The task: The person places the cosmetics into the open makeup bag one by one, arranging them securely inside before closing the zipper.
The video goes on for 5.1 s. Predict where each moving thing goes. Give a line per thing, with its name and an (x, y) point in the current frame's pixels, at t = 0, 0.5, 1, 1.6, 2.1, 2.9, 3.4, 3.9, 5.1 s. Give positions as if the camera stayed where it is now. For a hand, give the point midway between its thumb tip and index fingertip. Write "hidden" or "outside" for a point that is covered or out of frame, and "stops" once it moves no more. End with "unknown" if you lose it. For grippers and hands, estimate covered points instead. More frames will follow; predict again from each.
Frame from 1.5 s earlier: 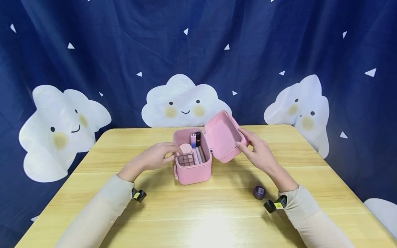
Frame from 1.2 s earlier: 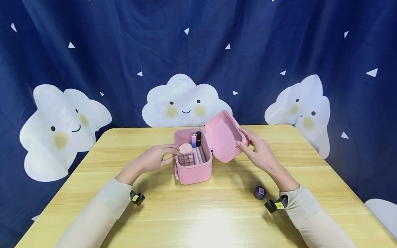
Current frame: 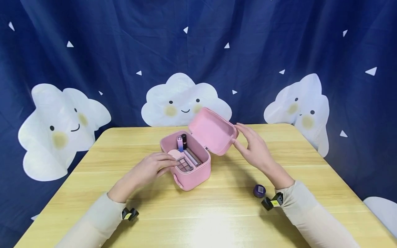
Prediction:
pink makeup case: (189, 162) (186, 163) (186, 162) (188, 164) (192, 167) (196, 168) (195, 168) (194, 166) (189, 163)
left hand: (173, 167) (180, 171) (190, 173) (178, 150) (161, 130) (153, 129) (148, 136) (148, 152) (145, 155)
right hand: (232, 134) (208, 155) (196, 176) (206, 173) (216, 169) (225, 157) (216, 163) (212, 160) (210, 152)

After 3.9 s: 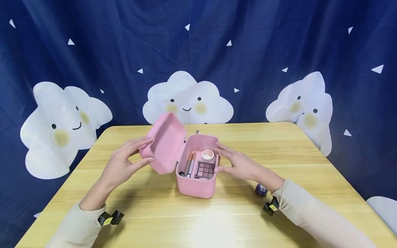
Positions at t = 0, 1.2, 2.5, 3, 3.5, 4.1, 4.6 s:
small purple jar: (261, 190) hidden (260, 189) (260, 188) (243, 170) (223, 153) (203, 147)
right hand: (213, 159) (212, 151) (255, 192) (255, 191) (239, 172) (220, 155) (201, 148)

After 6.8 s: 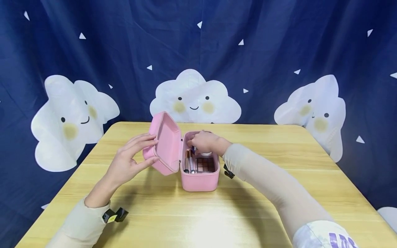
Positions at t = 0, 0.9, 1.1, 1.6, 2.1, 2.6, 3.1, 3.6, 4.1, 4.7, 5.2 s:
white makeup brush: hidden hidden hidden hidden hidden (217, 139) (219, 142) (223, 142) (222, 133) (219, 126) (209, 127)
right hand: (192, 152) (203, 131) (209, 127) (215, 133) (213, 139) (214, 140) (221, 143) (228, 144) (231, 137) (227, 131) (218, 135)

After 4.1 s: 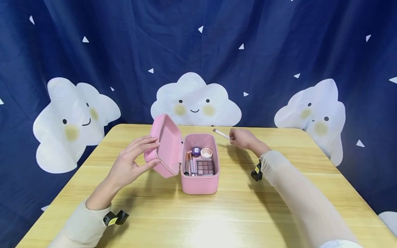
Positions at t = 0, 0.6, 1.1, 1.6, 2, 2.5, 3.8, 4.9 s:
white makeup brush: (223, 135) (219, 129) (210, 129) (203, 138) (197, 140) (197, 147) (189, 157) (191, 163)
right hand: (231, 139) (227, 134) (218, 137) (211, 141) (206, 147) (203, 154) (192, 163) (198, 151)

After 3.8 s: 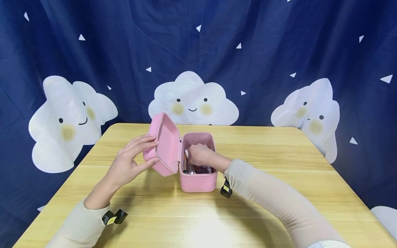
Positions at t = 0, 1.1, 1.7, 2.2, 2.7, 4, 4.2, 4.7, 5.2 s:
left hand: (155, 153) (156, 153) (159, 151) (171, 147) (185, 148) (217, 163) (217, 166) (190, 155) (175, 163)
right hand: (191, 162) (197, 149) (210, 164) (216, 175) (216, 175) (223, 158) (219, 158) (215, 164) (215, 164)

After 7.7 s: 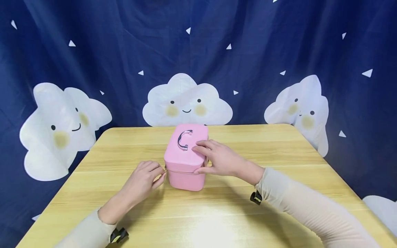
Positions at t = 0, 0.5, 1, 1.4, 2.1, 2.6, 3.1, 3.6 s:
pink makeup case: (186, 157) (186, 157) (188, 156) (188, 156) (192, 156) (193, 157) (197, 158) (199, 158)
left hand: (162, 176) (166, 178) (167, 178) (166, 176) (161, 167) (160, 163) (161, 158) (164, 154)
right hand: (193, 161) (195, 162) (203, 145) (202, 144) (210, 145) (214, 148) (218, 154) (214, 155)

